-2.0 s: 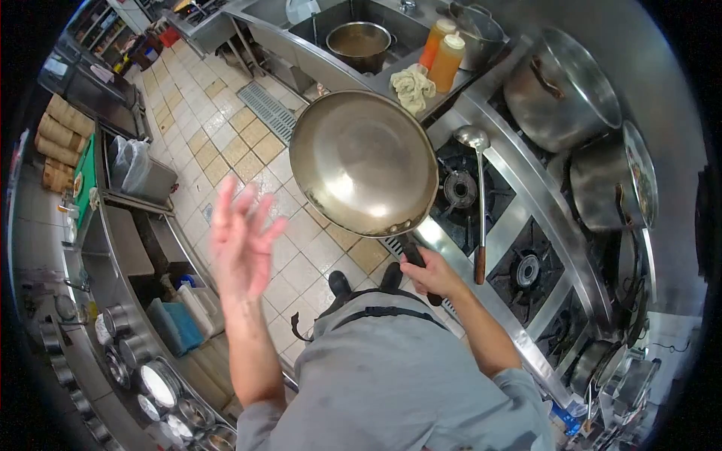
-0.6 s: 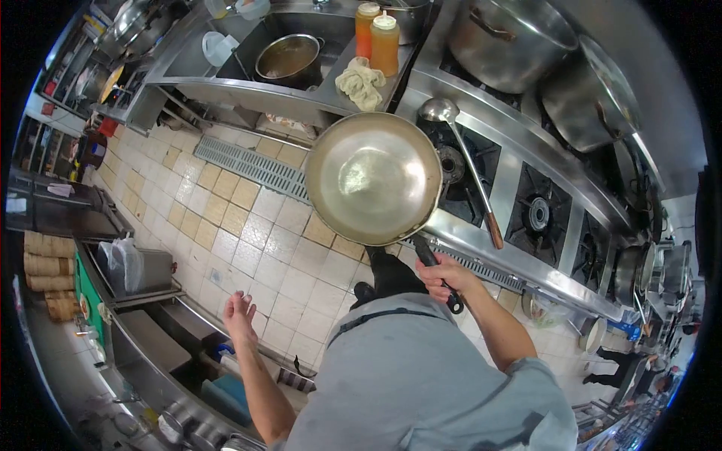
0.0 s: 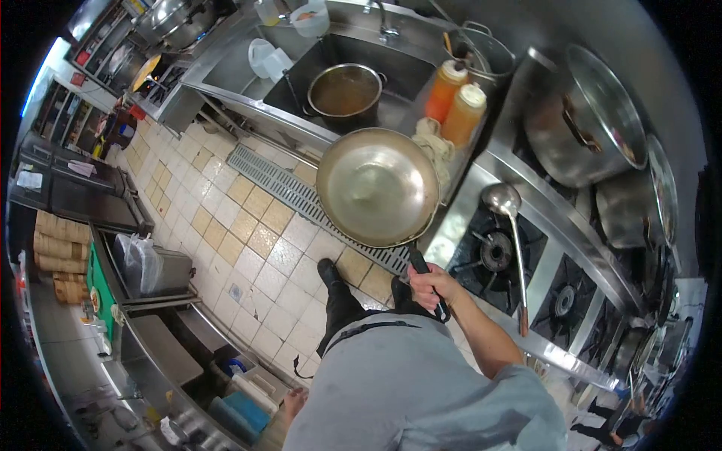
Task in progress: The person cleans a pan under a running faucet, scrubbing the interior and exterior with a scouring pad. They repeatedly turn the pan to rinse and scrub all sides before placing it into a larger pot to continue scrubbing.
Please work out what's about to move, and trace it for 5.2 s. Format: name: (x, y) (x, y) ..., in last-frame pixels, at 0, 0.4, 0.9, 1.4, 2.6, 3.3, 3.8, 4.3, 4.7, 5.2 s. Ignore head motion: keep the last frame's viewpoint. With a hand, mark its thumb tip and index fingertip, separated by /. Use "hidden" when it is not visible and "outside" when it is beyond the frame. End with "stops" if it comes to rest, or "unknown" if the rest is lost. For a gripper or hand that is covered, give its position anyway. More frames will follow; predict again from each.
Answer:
metal frying pan with black handle: (378, 187) (308, 149) (321, 121) (357, 79) (351, 60) (342, 42) (339, 45) (338, 42) (334, 40) (331, 35)
brown scouring pad: (305, 16) (305, 16) (305, 16) (305, 16) (305, 16) (311, 10) (311, 14) (351, 31) (358, 54) (353, 63)
left hand: (301, 388)/(300, 383) (236, 330)/(238, 327) (220, 139)/(225, 135) (325, 41)/(332, 47) (357, 21)/(361, 21) (313, 16)/(313, 18) (306, 16)/(306, 19) (346, 28)/(349, 33) (355, 59)/(362, 51) (363, 53)/(363, 56)
right hand: (414, 279)/(414, 278) (330, 231)/(331, 231) (317, 204)/(325, 205) (347, 134)/(352, 138) (325, 85)/(328, 91) (315, 66)/(319, 71) (311, 68)/(316, 75) (309, 63)/(313, 68) (306, 58)/(309, 63) (304, 57)/(307, 60)

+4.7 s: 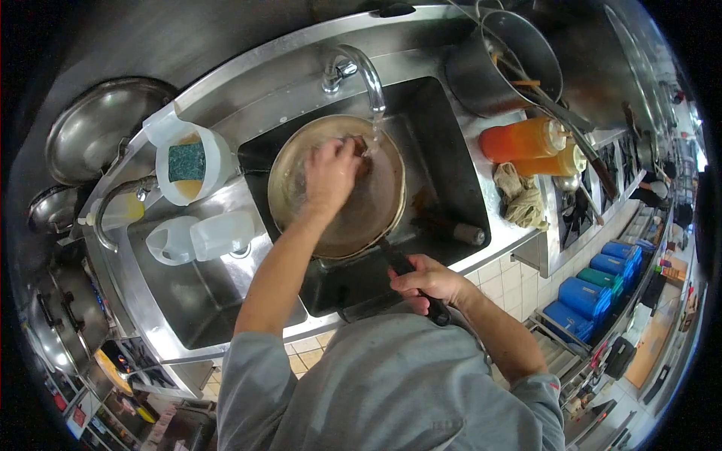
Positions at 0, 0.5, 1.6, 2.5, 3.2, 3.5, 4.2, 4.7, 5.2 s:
metal frying pan with black handle: (342, 192) (323, 185) (346, 181) (374, 190) (378, 192) (387, 190) (420, 180) (433, 189) (442, 204)
brown scouring pad: (359, 156) (372, 177) (405, 160) (300, 200) (406, 157) (401, 128) (385, 100) (402, 106) (414, 124)
left hand: (358, 165)/(349, 142) (362, 147)/(353, 146) (419, 167)/(394, 148) (311, 215)/(294, 183) (416, 182)/(410, 141) (410, 137)/(394, 125) (383, 114)/(382, 121) (415, 115)/(405, 119) (425, 164)/(423, 135)
right hand: (395, 284)/(400, 281) (387, 286)/(394, 282) (394, 281)/(400, 277) (470, 269)/(477, 255) (460, 238)/(461, 217) (470, 252)/(472, 230) (464, 268)/(472, 256) stops

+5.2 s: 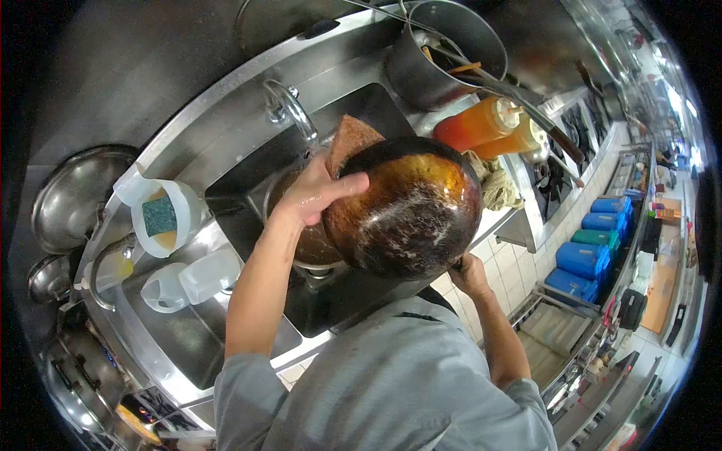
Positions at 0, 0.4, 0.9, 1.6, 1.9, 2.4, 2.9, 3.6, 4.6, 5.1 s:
metal frying pan with black handle: (403, 209) (414, 217) (403, 214) (305, 250) (236, 271) (286, 219) (289, 168) (284, 186) (276, 186) (276, 186)
brown scouring pad: (352, 140) (374, 143) (305, 148) (159, 217) stops
left hand: (367, 178)/(364, 148) (381, 179)/(384, 160) (296, 167)/(293, 154) (191, 272)/(226, 260) (153, 330)/(163, 294) (240, 220)/(242, 204) (273, 181)/(254, 161) (276, 200)/(281, 177) (223, 355)/(200, 334) unknown
right hand: (448, 265)/(451, 255) (452, 271)/(452, 267) (452, 274)/(454, 271) (395, 281)/(393, 267) (336, 259)/(326, 241) (315, 163)/(314, 160) (286, 146)/(282, 146) (444, 222)/(438, 221) (409, 251)/(401, 243) unknown

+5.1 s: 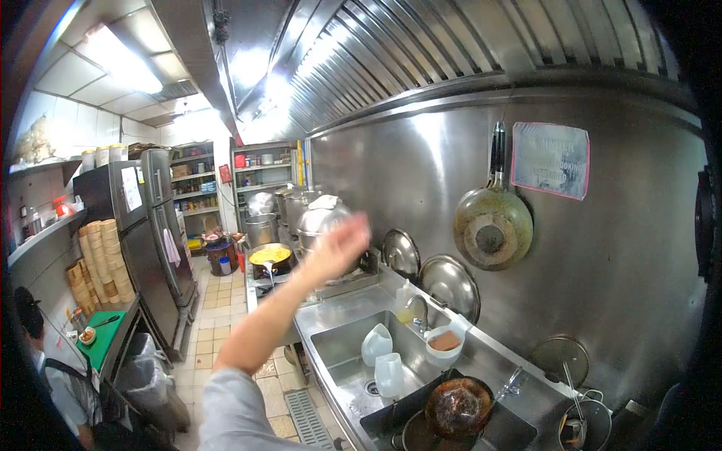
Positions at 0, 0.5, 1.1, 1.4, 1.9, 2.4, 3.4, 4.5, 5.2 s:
metal frying pan with black handle: (459, 407) (459, 407) (459, 407) (459, 407) (459, 407) (451, 411) (431, 412) (439, 409) (453, 427)
steel wool scrubber: hidden hidden hidden (441, 400) (505, 399) (482, 408) (463, 414) (435, 340) (491, 398)

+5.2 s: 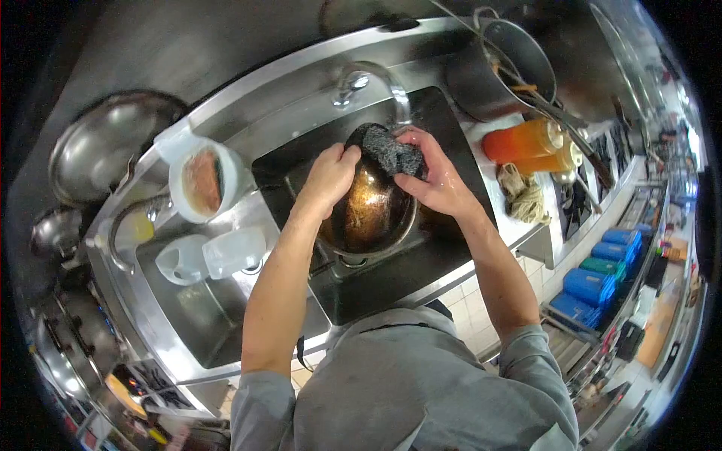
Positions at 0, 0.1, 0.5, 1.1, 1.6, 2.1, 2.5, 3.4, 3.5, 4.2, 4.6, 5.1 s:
metal frying pan with black handle: (368, 197) (379, 191) (369, 208) (340, 237) (345, 230) (336, 246) (337, 237) (372, 185) (380, 217) (388, 223) (393, 195) (368, 201)
steel wool scrubber: (390, 152) (409, 143) (395, 169) (354, 187) (378, 171) (352, 196) (375, 175) (401, 200) (399, 164) (415, 158) (425, 190) (400, 175)
left hand: (355, 145)/(347, 152) (367, 132)/(364, 147) (366, 137)/(368, 154) (324, 185)/(321, 182) (316, 198)/(314, 191) (316, 196)/(315, 187) (308, 217)/(305, 206) (358, 134)/(366, 137) (369, 145)/(373, 146) (392, 161)/(387, 157) (414, 129)/(392, 133) (378, 127)/(384, 129)
right hand: (400, 175)/(402, 136) (412, 167)/(417, 128) (396, 172)/(401, 147) (360, 187)/(362, 167) (362, 182)/(364, 165) (359, 196)/(360, 178) (366, 186)/(366, 173) (400, 197)/(403, 180) (400, 179)/(404, 164) (416, 167)/(419, 155) (423, 197)/(428, 182) (397, 186)/(401, 171)

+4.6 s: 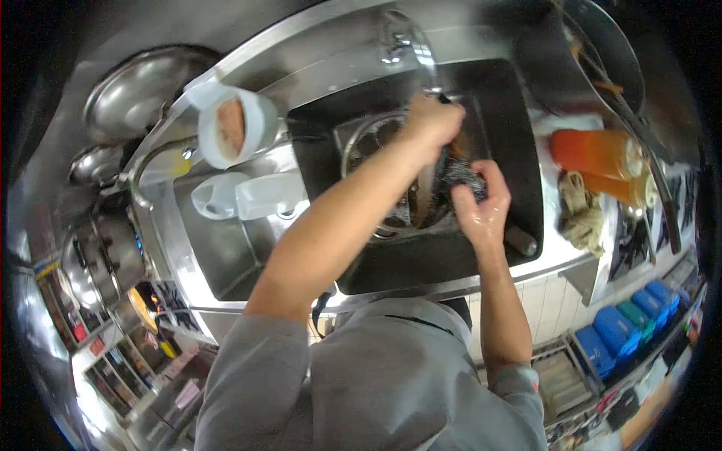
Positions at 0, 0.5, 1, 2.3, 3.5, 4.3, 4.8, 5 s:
metal frying pan with black handle: (435, 173) (410, 175) (394, 160) (360, 139) (350, 143) (350, 169) (366, 148) (379, 154)
steel wool scrubber: (463, 178) (431, 154) (412, 158) (403, 116) (367, 101) (313, 119) (370, 93) (387, 102)
left hand: (463, 102)/(440, 102) (418, 92)/(426, 95) (407, 88)/(410, 89) (335, 122)/(328, 109) (300, 122)/(316, 136) (297, 133)/(315, 136) (309, 131)/(326, 138) (362, 118)/(370, 122)
right hand: (457, 186)/(468, 169) (424, 166)/(433, 150) (408, 164)/(419, 147) (405, 120)/(413, 104) (351, 116)/(358, 102) (321, 129)/(324, 115) (370, 99)/(373, 84) (385, 104)/(393, 92)

